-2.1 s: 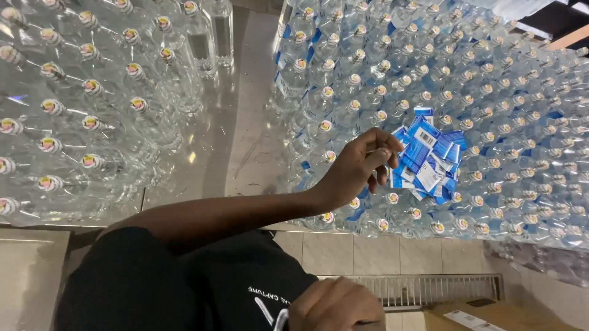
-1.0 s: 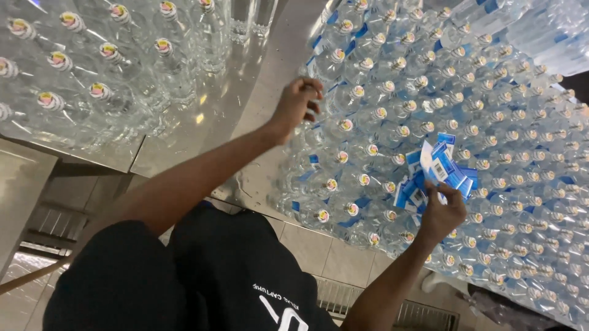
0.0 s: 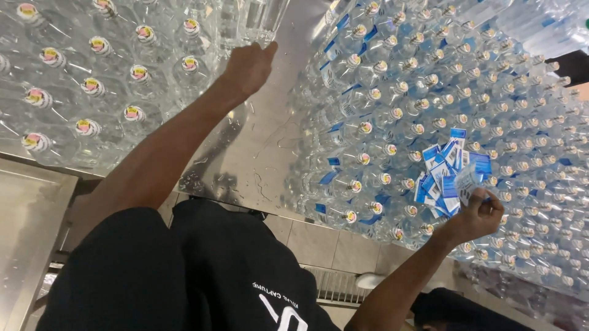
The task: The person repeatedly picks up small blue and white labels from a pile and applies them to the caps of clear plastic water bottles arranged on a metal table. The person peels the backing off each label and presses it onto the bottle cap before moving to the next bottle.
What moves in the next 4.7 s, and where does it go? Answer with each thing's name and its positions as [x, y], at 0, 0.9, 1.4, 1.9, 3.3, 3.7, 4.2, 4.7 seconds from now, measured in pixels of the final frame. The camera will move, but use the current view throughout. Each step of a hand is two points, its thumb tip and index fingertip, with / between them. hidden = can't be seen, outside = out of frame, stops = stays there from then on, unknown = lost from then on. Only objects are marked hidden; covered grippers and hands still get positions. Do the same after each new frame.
blue and white sleeve label: [467, 181] [326, 134] [323, 140] [305, 127] [292, 135] [295, 138] [302, 136] [304, 138]
clear plastic water bottle: [259, 18] [233, 112] stops
left hand: [262, 60]/[269, 51] [318, 102]/[317, 129] [319, 113]/[315, 142] [304, 94]/[311, 117] [282, 109]/[290, 99] [289, 115]/[301, 112] [306, 133]/[305, 119] [299, 141]/[292, 129]
right hand: [482, 192]/[485, 193] [343, 124]/[340, 127] [335, 131]/[325, 145] [301, 138]/[308, 146] [327, 143]/[313, 139] [317, 136]/[304, 131] [324, 146]/[312, 135] [322, 145]/[309, 135]

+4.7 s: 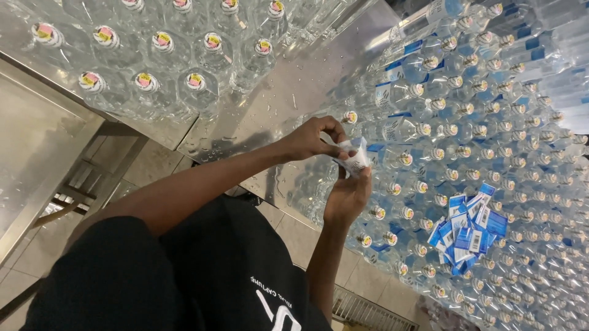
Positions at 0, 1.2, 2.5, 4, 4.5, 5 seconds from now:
blue and white sleeve label: [353, 155] [352, 122] [344, 119] [339, 118] stops
left hand: [347, 157]/[342, 142] [368, 108]/[364, 86] [341, 98]/[351, 97] [329, 93]/[338, 94] [324, 104]/[334, 100] [322, 105]/[330, 101]
right hand: [370, 169]/[360, 155] [365, 138]/[357, 130] [359, 123]/[362, 111] [357, 123]/[359, 114] [358, 127]/[353, 118] [354, 130]/[350, 120]

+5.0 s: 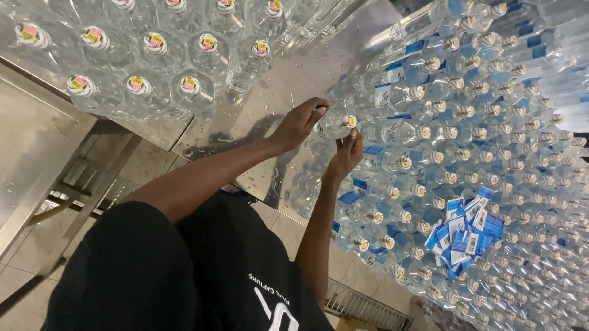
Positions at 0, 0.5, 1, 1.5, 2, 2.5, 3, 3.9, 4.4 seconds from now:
blue and white sleeve label: [337, 121] [336, 122] [335, 119] [329, 127] [368, 121] stops
clear plastic water bottle: [334, 124] [334, 124] [332, 123] [334, 128] [374, 121] stops
blue and white sleeve label: hidden hidden hidden hidden hidden [462, 233] [467, 238] [299, 139] [272, 146]
left hand: [322, 109]/[330, 104] [322, 117]/[323, 115] [321, 109]/[323, 108] [309, 122]/[315, 113] [311, 155]/[319, 145] [350, 134]/[345, 116] [329, 130]/[330, 115] [282, 127]/[287, 116] [263, 134]/[265, 129]
right hand: [355, 133]/[351, 123] [355, 137]/[353, 128] [360, 137]/[367, 128] [338, 132]/[356, 126] [381, 128]/[404, 114] [457, 233]/[469, 227] [461, 234]/[463, 231] [350, 71]/[373, 48] [335, 10]/outside

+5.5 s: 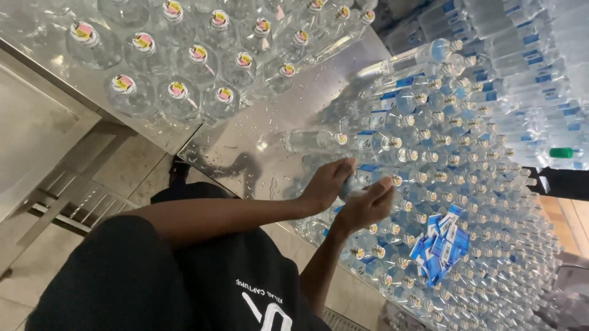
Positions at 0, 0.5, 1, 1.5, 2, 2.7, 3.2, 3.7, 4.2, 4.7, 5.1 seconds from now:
blue and white sleeve label: [357, 184] [359, 185] [354, 180] [345, 177] [342, 175] [343, 185] [338, 179] [353, 148] [339, 138] stops
clear plastic water bottle: [313, 141] [313, 141] [313, 141] [313, 141] [313, 141] [313, 141] [313, 141] [313, 141] [313, 141] [334, 149] [336, 148]
left hand: [352, 163]/[355, 174] [360, 165]/[348, 195] [363, 169]/[359, 171] [345, 178]/[344, 178] [342, 177]/[347, 167] [335, 188]/[353, 167] [326, 159]/[345, 152] [341, 121]/[354, 119] [338, 132]/[341, 125] [336, 130]/[335, 131] [329, 134]/[336, 124]
right hand: [392, 181]/[367, 191] [389, 182]/[368, 187] [348, 191]/[351, 198] [342, 189]/[348, 186] [346, 182]/[337, 183] [356, 190]/[349, 183] [353, 203]/[343, 201] [344, 164]/[345, 165] [327, 155]/[329, 150] [352, 154]/[358, 146] [347, 151]/[350, 141]

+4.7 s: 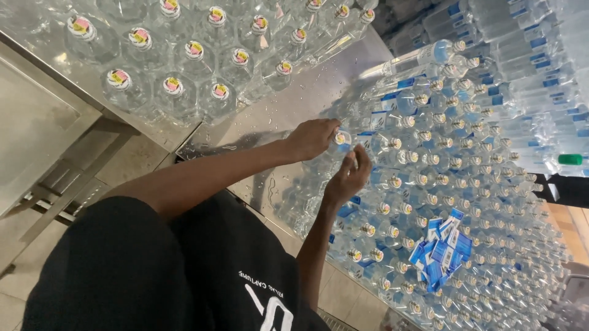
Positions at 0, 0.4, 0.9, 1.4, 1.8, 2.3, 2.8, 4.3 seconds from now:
blue and white sleeve label: [341, 141] [338, 139] [332, 139] [331, 139] [330, 140] [329, 139] [330, 139] [317, 141]
left hand: [337, 130]/[337, 131] [331, 133]/[337, 124] [320, 141]/[323, 123] [326, 125]/[332, 123] [318, 140]/[326, 122] [317, 133]/[324, 117] [317, 134]/[326, 124] [314, 131]/[318, 129]
right hand: [353, 154]/[360, 146] [348, 151]/[351, 141] [340, 155]/[347, 145] [346, 148]/[346, 135] [339, 158]/[346, 146] [343, 155]/[348, 142] [336, 159]/[341, 147] [322, 142]/[344, 132]

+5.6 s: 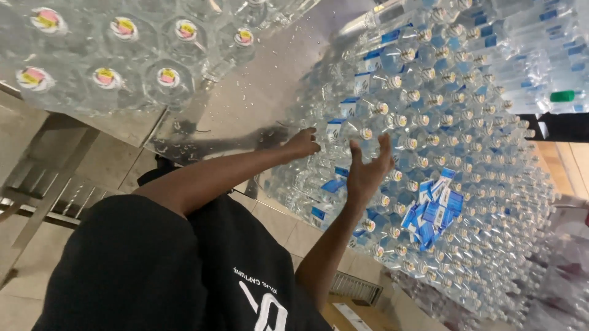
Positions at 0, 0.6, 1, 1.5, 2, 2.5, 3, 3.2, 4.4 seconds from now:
blue and white sleeve label: hidden [438, 198] [442, 197] [449, 219] [396, 175] [314, 127] [308, 144] [308, 129] [228, 123]
left hand: [321, 148]/[315, 129] [294, 139]/[293, 123] [293, 121]/[297, 107] [306, 114]/[315, 100] [387, 183]/[383, 161] [312, 108]/[314, 109] [314, 151]/[311, 131] [304, 124]/[301, 117] [227, 123]/[224, 110]
right hand: [350, 142]/[384, 134] [417, 199]/[432, 190] [440, 197]/[445, 201] [463, 219]/[459, 218] [413, 172]/[409, 170] [324, 128]/[326, 127] [337, 128]/[330, 130] [339, 128]/[335, 124] [214, 78]/[256, 51]

